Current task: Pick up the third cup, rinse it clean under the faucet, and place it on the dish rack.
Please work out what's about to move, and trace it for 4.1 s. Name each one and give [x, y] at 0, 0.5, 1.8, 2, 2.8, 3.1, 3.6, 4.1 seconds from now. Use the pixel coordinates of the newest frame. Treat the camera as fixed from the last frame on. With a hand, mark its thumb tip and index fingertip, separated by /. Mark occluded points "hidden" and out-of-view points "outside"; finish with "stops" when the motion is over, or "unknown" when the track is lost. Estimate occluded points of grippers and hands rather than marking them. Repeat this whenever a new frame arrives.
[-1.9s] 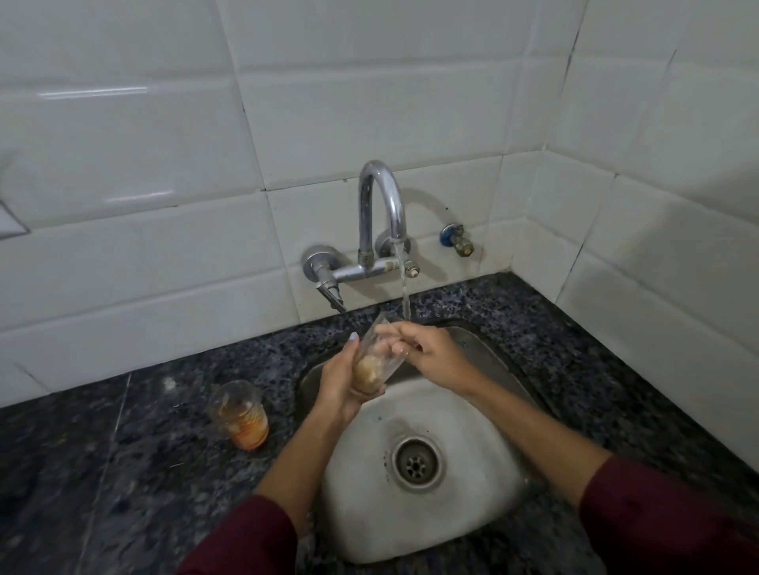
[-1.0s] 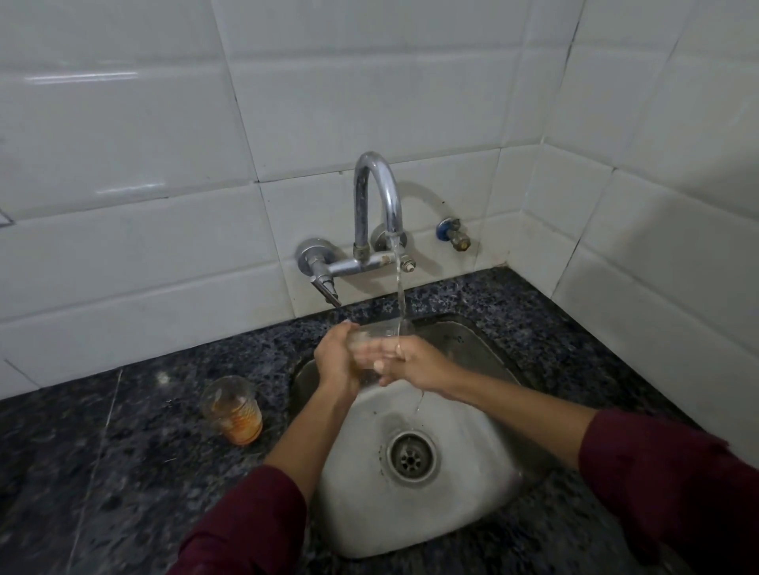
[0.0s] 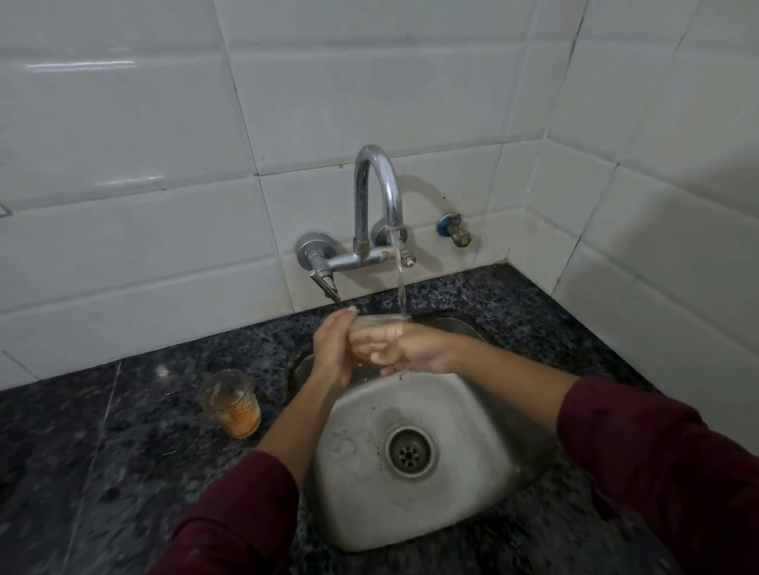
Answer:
clear drinking glass: [377, 337] [371, 339] [370, 363] [381, 391] [389, 426] [388, 380] [386, 363] [392, 352]
left hand: [358, 314]/[361, 315] [356, 314]/[368, 319] [356, 357]/[379, 365] [372, 362]/[394, 387] [386, 386]/[420, 425] [411, 387]/[405, 362] [409, 365]/[409, 349] [422, 360]/[393, 331]
right hand: [372, 366]/[348, 340] [387, 365]/[361, 353] [395, 377]/[385, 368] [392, 378]/[388, 375] [397, 390]/[390, 397] [396, 334]/[387, 355] [408, 324]/[400, 340] [406, 316]/[395, 331]

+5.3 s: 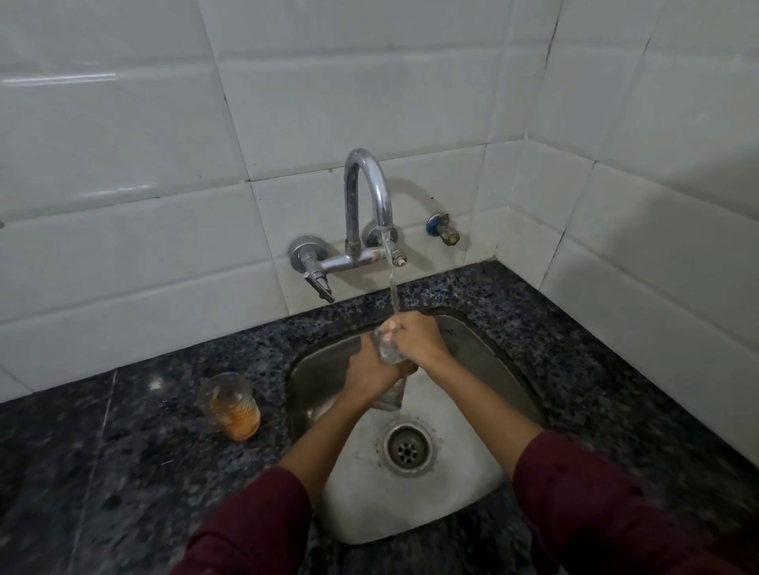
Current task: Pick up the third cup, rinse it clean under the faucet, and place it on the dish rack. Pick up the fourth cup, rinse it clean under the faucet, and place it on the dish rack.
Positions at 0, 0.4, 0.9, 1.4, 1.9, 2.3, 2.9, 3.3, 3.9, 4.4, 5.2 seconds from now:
clear drinking glass: [390, 362] [399, 401] [397, 355] [404, 346] [397, 354] [390, 343] [427, 362] [446, 355] [407, 378] outside outside
left hand: [416, 364]/[380, 338] [405, 363]/[417, 393] [396, 335]/[385, 331] [389, 333]/[385, 326] [410, 357]/[391, 307] [401, 368]/[381, 305] [410, 363]/[378, 341] [326, 280]/[305, 281] [299, 321]/[287, 306] outside outside
right hand: [389, 334]/[381, 330] [406, 356]/[391, 353] [392, 388]/[398, 322] [391, 375]/[390, 316] [384, 382]/[378, 354] [372, 374]/[380, 337] [432, 382]/[437, 348] [434, 366]/[450, 320] [387, 389]/[385, 327] outside outside

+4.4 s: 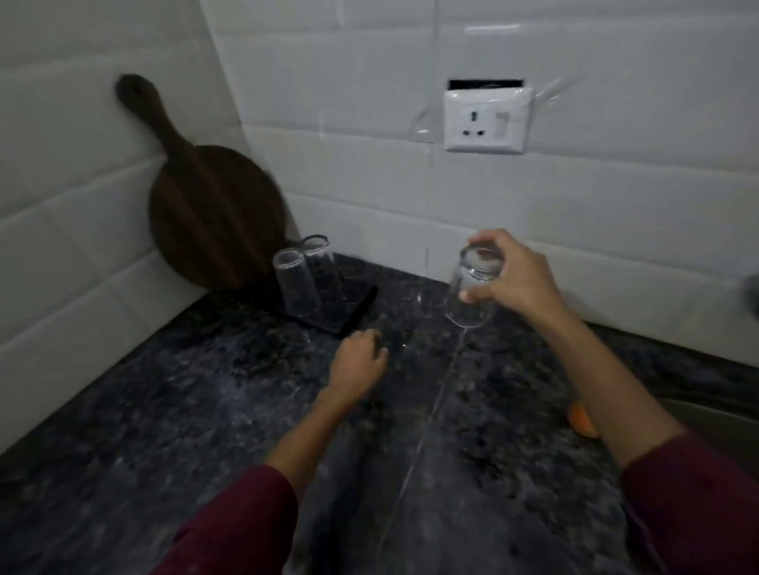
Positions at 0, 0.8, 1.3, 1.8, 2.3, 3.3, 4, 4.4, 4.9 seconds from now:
clear drinking glass: [473, 287] [317, 293] [334, 295] hidden hidden hidden hidden hidden hidden
clear drinking glass: [581, 413] [581, 413] [581, 413] [630, 404] [757, 483] outside outside stops
left hand: [384, 349]/[377, 339] [321, 367]/[289, 348] [482, 370]/[476, 333] [663, 435]/[629, 389] outside outside outside outside outside
right hand: [460, 305]/[468, 250] [314, 305]/[314, 266] [455, 319]/[464, 277] outside outside outside outside outside outside

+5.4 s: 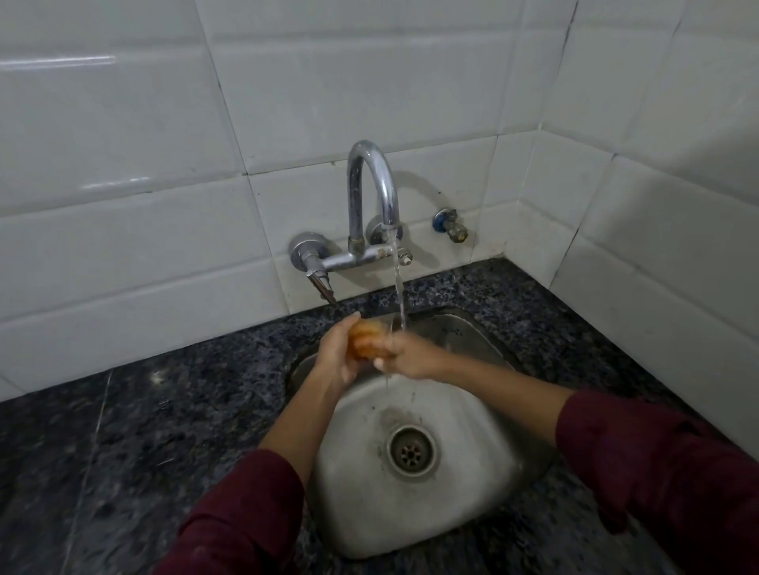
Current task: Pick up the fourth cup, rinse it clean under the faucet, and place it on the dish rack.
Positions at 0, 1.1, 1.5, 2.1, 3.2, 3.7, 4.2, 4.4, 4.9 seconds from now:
clear drinking glass: [371, 338] [388, 420] [392, 395] [395, 357] [396, 339] [390, 339] [392, 340] [392, 340] [396, 408]
left hand: [361, 316]/[371, 321] [390, 380]/[418, 412] [395, 364]/[420, 388] [417, 372]/[389, 337] [418, 352]/[392, 307] [419, 353]/[405, 319] [412, 353]/[395, 313] [416, 355]/[389, 307] [386, 374]/[412, 400]
right hand: [378, 362]/[356, 348] [403, 398]/[398, 390] [406, 378]/[401, 365] [404, 333]/[393, 343] [410, 315]/[398, 322] [410, 317]/[399, 323] [413, 317]/[402, 323] [408, 313]/[397, 321] [409, 367]/[402, 369]

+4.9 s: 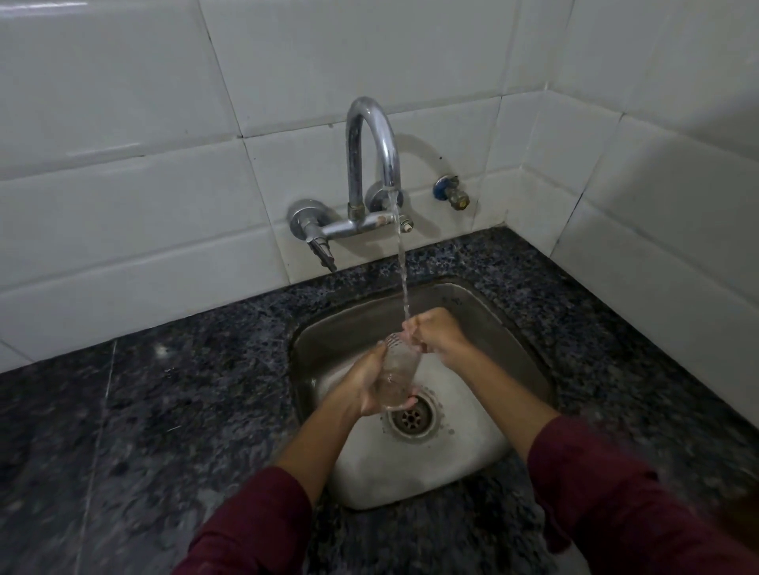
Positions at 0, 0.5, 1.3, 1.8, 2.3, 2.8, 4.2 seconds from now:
clear drinking glass: [397, 372] [398, 332] [397, 321] [400, 320] [413, 303] [430, 307] outside
left hand: [387, 339]/[413, 364] [377, 314]/[390, 308] [391, 298]/[391, 301] [407, 328]/[417, 284] [346, 259]/[318, 254] [338, 272]/[315, 250] outside
right hand: [410, 333]/[403, 334] [378, 351]/[408, 293] [399, 354]/[386, 275] [382, 346]/[375, 307] [411, 335]/[424, 287] [425, 319]/[429, 270] outside

